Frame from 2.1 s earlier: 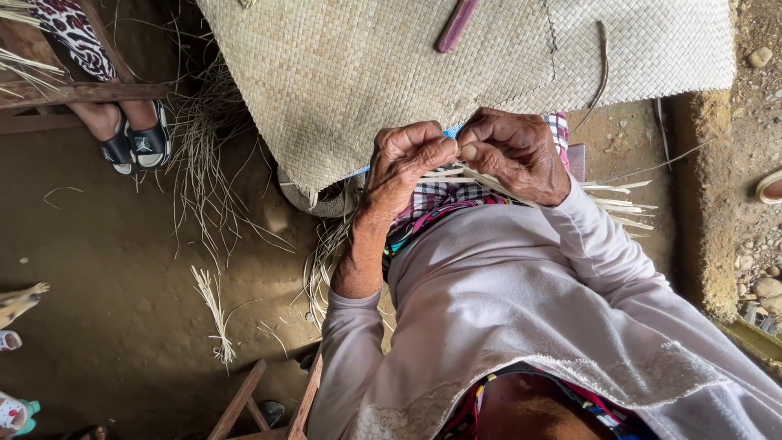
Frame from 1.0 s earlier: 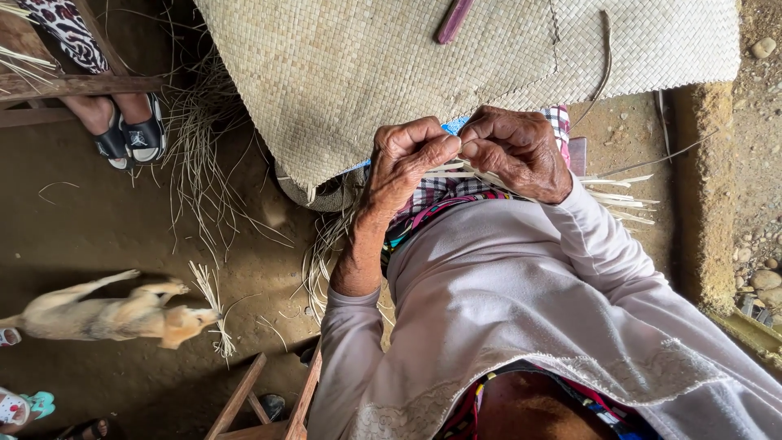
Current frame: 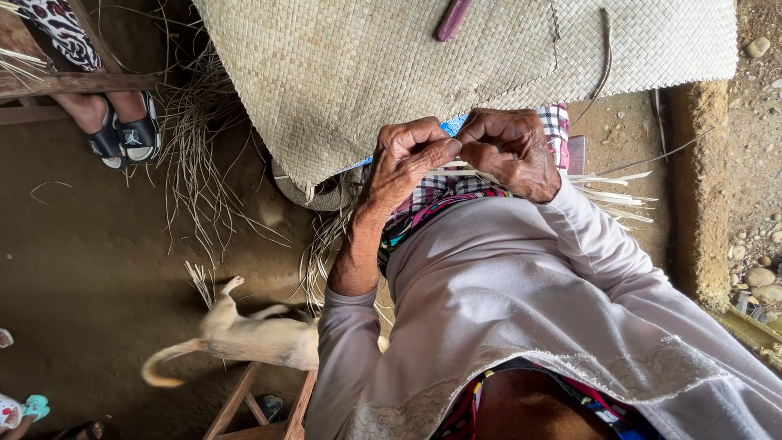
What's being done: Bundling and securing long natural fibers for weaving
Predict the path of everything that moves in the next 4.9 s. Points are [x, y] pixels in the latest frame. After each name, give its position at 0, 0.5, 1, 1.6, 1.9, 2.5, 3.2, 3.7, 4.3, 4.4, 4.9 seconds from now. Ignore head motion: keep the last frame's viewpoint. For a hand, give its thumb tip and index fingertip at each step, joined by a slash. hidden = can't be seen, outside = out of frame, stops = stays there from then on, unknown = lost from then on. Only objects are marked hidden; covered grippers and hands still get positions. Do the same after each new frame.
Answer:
short tied bundle of fiber strips: [501, 182] [501, 182] [501, 182] [501, 182] [577, 184] [508, 189] stops
single thin fiber strip: hidden [454, 132] [527, 137] [592, 142] [617, 144] [547, 123] [511, 162] [491, 175] [487, 175] stops
left hand: [458, 142]/[449, 159] [450, 136]/[451, 132] [423, 131]/[425, 119] [478, 123]/[481, 116] [525, 141]/[532, 135] [536, 128]/[548, 120] [495, 136]/[499, 146] [469, 155]/[466, 170] [471, 151]/[458, 172] stops
right hand: [456, 147]/[462, 154] [465, 133]/[464, 143] [559, 81]/[555, 87] [639, 159]/[625, 177] [601, 148]/[592, 166] [530, 144]/[537, 155] [518, 150]/[515, 152] [484, 162]/[479, 160] stops

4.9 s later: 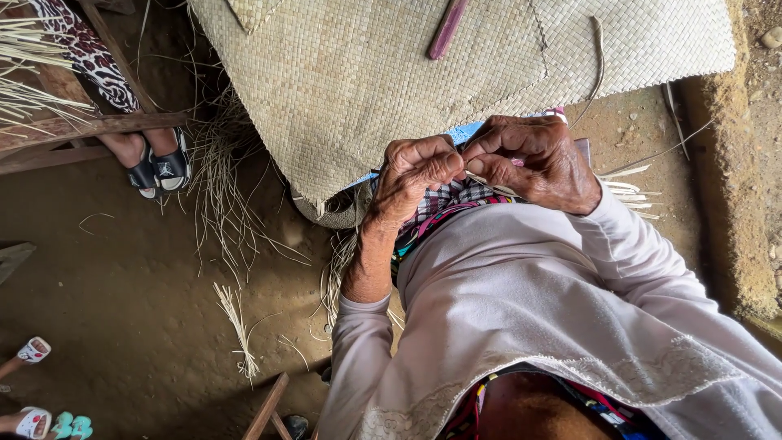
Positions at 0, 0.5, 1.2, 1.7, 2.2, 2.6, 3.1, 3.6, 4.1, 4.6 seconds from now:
single thin fiber strip: [474, 177] [471, 175] [465, 171] [464, 172] [461, 171] [458, 170] [458, 171] [459, 172] [455, 172] [451, 172]
left hand: [462, 156]/[453, 179] [460, 157]/[452, 180] [459, 152]/[452, 174] [456, 154]/[453, 170] [452, 151]/[452, 170] [451, 151]/[452, 175] [448, 153]/[452, 176] stops
right hand: [468, 167]/[467, 168] [467, 166]/[464, 165] [458, 157]/[456, 157] [459, 160]/[461, 164] [462, 156]/[466, 164] [457, 158]/[460, 167] [458, 158]/[458, 165] [460, 159]/[459, 165] [454, 159]/[454, 164] [452, 162]/[450, 168]

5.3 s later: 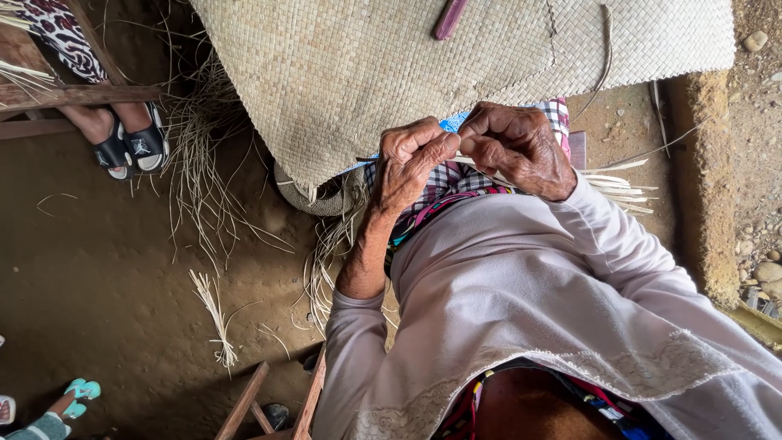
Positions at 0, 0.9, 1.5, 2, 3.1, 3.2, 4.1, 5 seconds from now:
single thin fiber strip: [461, 156] [457, 131] [458, 137] [457, 144] [456, 139] [457, 136] [462, 141] [459, 153]
left hand: [454, 136]/[450, 157] [454, 137]/[457, 128] [453, 138]/[452, 136] [451, 142]/[451, 142] [454, 134]/[449, 135] [453, 135]/[449, 136] [453, 143]/[455, 142] [450, 142]/[453, 144]

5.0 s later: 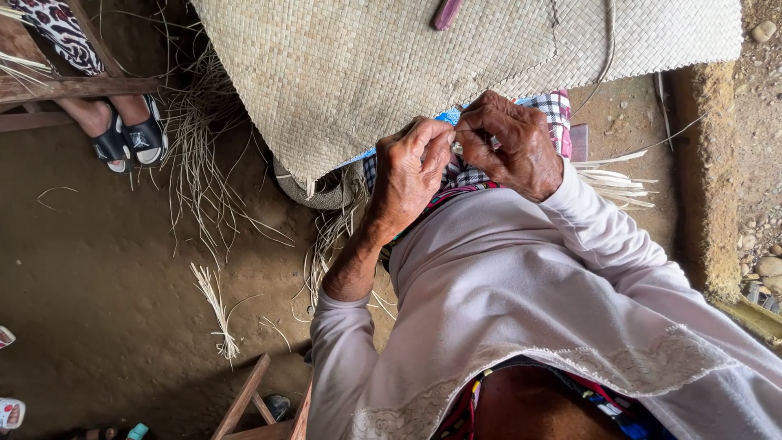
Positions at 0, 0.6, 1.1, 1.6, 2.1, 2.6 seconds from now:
single thin fiber strip: [456, 145] [453, 145] [445, 136] [439, 131] [426, 141] [657, 132]
left hand: [447, 134]/[450, 136] [443, 136]/[444, 140] [438, 136]/[443, 134] [431, 137]/[436, 124] [405, 128]/[403, 134] [432, 176]/[431, 169]
right hand: [457, 128]/[462, 137] [450, 133]/[457, 137] [448, 132]/[451, 145] [446, 134]/[443, 135] [438, 163]/[440, 165] [738, 61]/[723, 52]

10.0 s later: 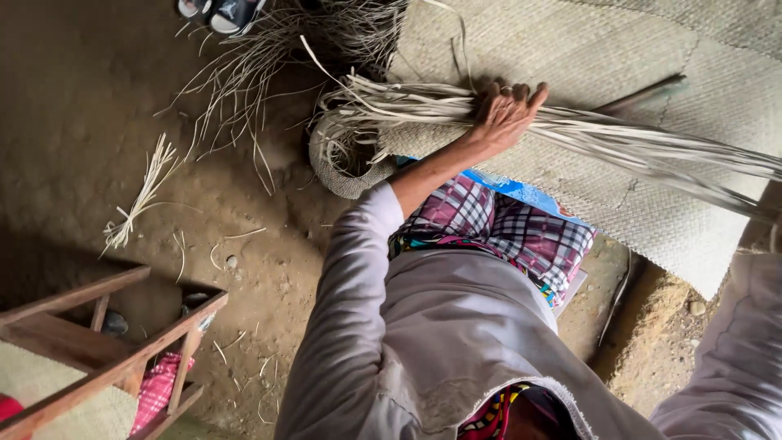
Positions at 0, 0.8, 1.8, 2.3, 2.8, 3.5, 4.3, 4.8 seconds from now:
long bundle of pale fibers: [574, 128] [628, 129] [616, 121] [599, 94] [583, 69] [542, 76] [567, 73] [585, 67]
left hand: [516, 113]/[542, 84] [496, 142]/[533, 69] [491, 106]/[504, 64] [487, 115]/[500, 68] [423, 30]/[430, 17] [284, 24]/[300, 51] [364, 172]/[367, 179] [384, 97]/[385, 81]

